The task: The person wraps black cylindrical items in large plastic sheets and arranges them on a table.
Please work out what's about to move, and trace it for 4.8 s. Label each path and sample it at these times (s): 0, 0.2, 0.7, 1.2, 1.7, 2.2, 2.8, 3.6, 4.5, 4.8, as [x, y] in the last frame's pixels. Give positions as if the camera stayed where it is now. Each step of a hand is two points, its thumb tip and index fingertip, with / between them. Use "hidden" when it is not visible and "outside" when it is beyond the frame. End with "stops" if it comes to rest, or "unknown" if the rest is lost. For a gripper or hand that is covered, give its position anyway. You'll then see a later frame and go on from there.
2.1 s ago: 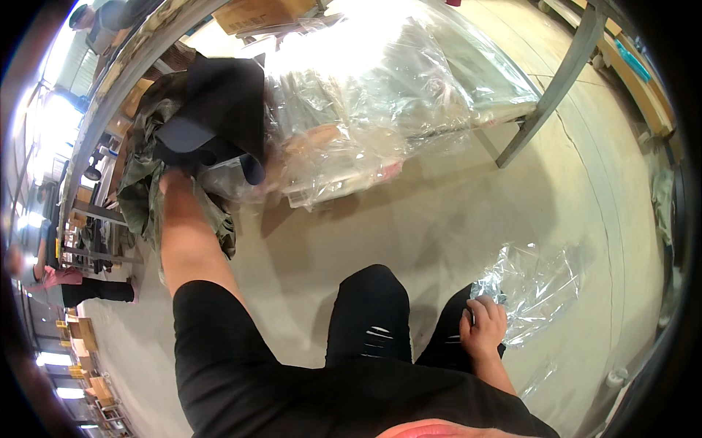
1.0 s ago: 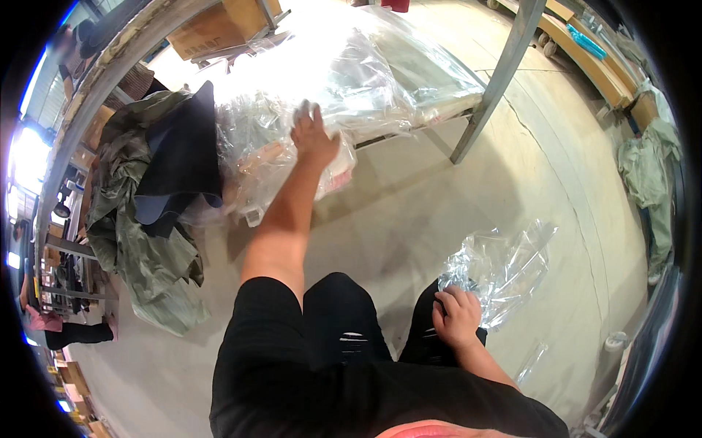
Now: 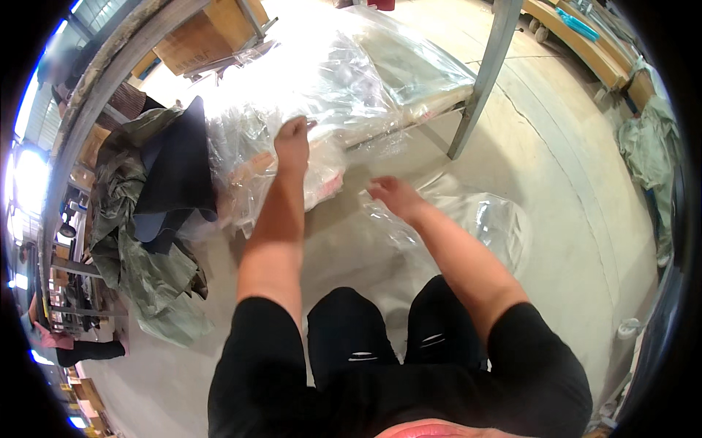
large clear plastic bag: [466, 228] [400, 244] [342, 265] [359, 287] [377, 304] [396, 299] [429, 209] [426, 236] [439, 232] [440, 247]
crumpled clear plastic bag: [329, 88] [310, 122] [250, 182] [260, 235] [313, 218] [342, 223] [331, 123] [323, 118] [352, 76] [368, 75]
left hand: [312, 127]/[311, 120] [301, 182]/[305, 178] [206, 301]/[202, 296] [258, 301]/[263, 298] [275, 283]/[273, 275] [330, 262]/[331, 255] [335, 178]/[341, 182] [314, 116]/[328, 110] [360, 96]/[358, 104] [361, 120]/[368, 107]
right hand: [373, 196]/[374, 187] [331, 170]/[323, 159] [329, 192]/[321, 203] [326, 233]/[327, 235] [367, 271]/[360, 263] [402, 247]/[398, 232] [359, 122]/[366, 125] [333, 188]/[348, 150] [399, 238]/[407, 205] [384, 253]/[390, 227]

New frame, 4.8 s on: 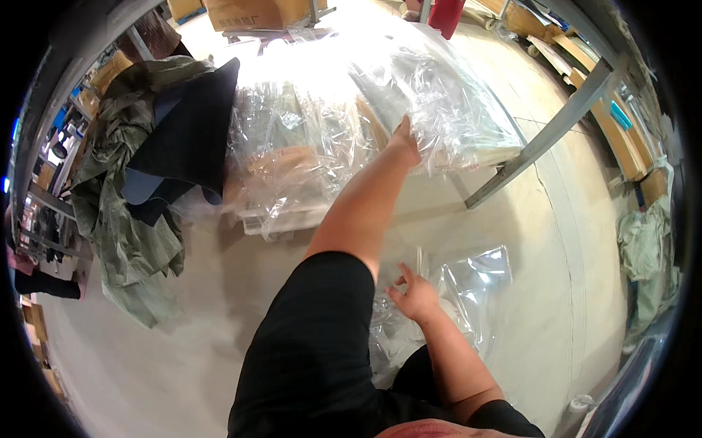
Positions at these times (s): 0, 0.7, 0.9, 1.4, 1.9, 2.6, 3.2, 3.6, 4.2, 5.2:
large clear plastic bag: [450, 301] [445, 307] [446, 305] [436, 311] outside hidden hidden hidden hidden hidden
crumpled clear plastic bag: [433, 104] [421, 112] [421, 112] [421, 112] hidden hidden hidden hidden hidden hidden
left hand: [406, 146]/[417, 134] [301, 115]/[301, 115] [329, 134]/[326, 123] [391, 194]/[374, 167] outside unknown
right hand: [393, 292]/[405, 267] [380, 290]/[385, 273] [385, 287]/[389, 272] [390, 321]/[396, 297] outside unknown

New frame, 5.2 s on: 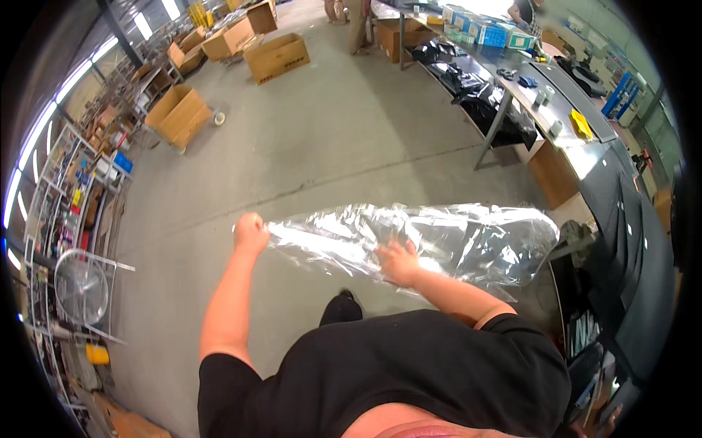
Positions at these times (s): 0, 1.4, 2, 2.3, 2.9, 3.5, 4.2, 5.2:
large clear plastic bag: [411, 241] [316, 38] [312, 21] [303, 20] outside outside outside outside
left hand: [265, 229]/[258, 228] [265, 46]/[265, 45] [261, 29]/[260, 29] [255, 31]/[254, 33] [275, 9]/[274, 10] outside outside outside
right hand: [383, 280]/[381, 259] [341, 30]/[341, 31] [322, 19]/[323, 21] [307, 14]/[308, 17] outside outside outside outside

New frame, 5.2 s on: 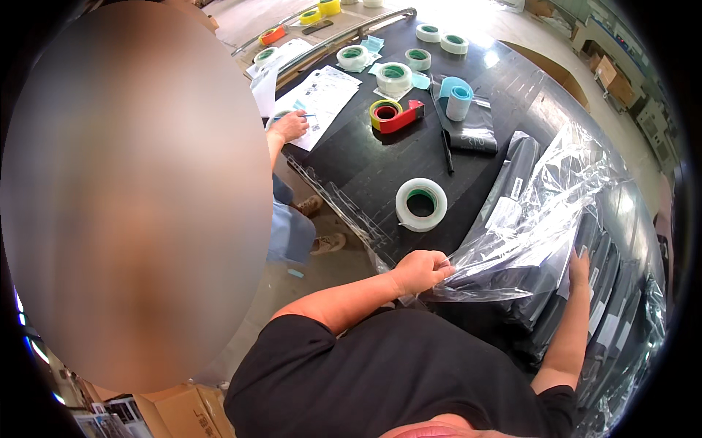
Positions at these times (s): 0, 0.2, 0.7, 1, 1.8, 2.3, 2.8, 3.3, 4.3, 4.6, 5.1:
large clear plastic bag: [537, 214] [532, 215] [526, 216] [546, 241] [543, 285] [525, 265] [625, 244] [598, 271] [579, 252] [567, 245] [610, 232]
left hand: [452, 273]/[445, 273] [452, 274]/[446, 274] [428, 226]/[430, 240] [430, 185]/[435, 200] [433, 206]/[441, 191] [344, 257]/[357, 265] unknown
right hand: [572, 247]/[584, 248] [574, 235]/[582, 238] [589, 261]/[598, 250] [599, 321]/[603, 311] [540, 389]/[548, 378] [572, 244]/[562, 228] [628, 268]/[618, 283] [620, 302]/[614, 295] [579, 297]/[571, 293] [598, 286]/[591, 285] [650, 280]/[648, 279]

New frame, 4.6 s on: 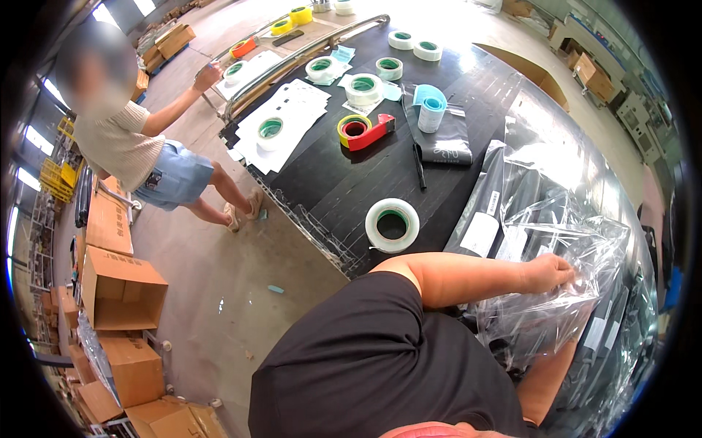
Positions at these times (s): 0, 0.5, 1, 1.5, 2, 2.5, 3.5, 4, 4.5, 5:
large clear plastic bag: [548, 257] [594, 241] [562, 257] [564, 244] [571, 258] [571, 281] [566, 210] [535, 177] [512, 221] [521, 241]
black wrapped roll with white label: [537, 263] [537, 263] [537, 263] [537, 263] [537, 263] [537, 263] [533, 274] [512, 301] [551, 397] [502, 374]
left hand: [572, 277]/[569, 286] [596, 241]/[599, 178] [542, 249]/[536, 247] [528, 274]/[528, 269] [545, 329]/[548, 298] [523, 260]/[535, 253] [536, 218]/[542, 193] [531, 201]/[521, 198] [539, 250]/[533, 251] [546, 295]/[545, 287]
right hand: [582, 294]/[575, 294] [638, 286]/[636, 284] [625, 280]/[628, 271] [582, 302]/[577, 282] [565, 284]/[561, 275] [593, 321]/[596, 314] [523, 272]/[553, 275] [493, 321]/[512, 312] outside/[503, 419] [467, 422]/[491, 387]

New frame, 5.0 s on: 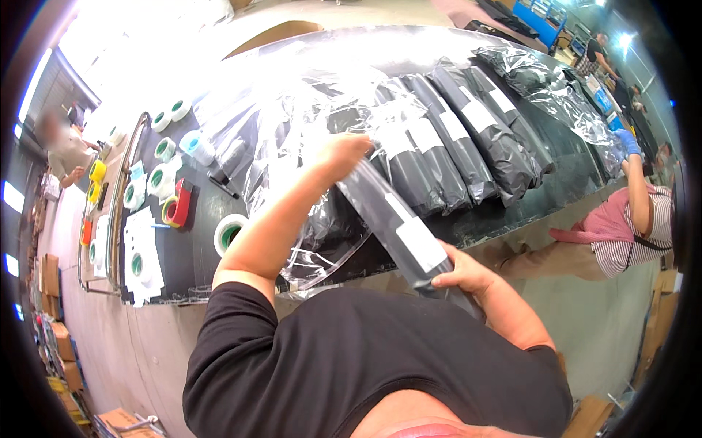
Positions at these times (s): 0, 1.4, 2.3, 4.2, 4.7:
large clear plastic bag: [302, 148] [309, 141] [300, 128] [275, 116] [279, 124]
black wrapped roll with white label: [400, 228] [329, 116] [320, 90] stops
black wrapped roll with white label: [401, 153] [401, 153] [401, 153] [312, 117] [312, 131]
left hand: [367, 148]/[365, 145] [286, 249]/[283, 216] [239, 237]/[238, 224] [279, 209]/[264, 200] [271, 219]/[256, 201]
right hand: [436, 286]/[423, 244] [327, 127]/[330, 117] [375, 173]/[375, 156] [327, 152]/[349, 126] [343, 127]/[359, 98]

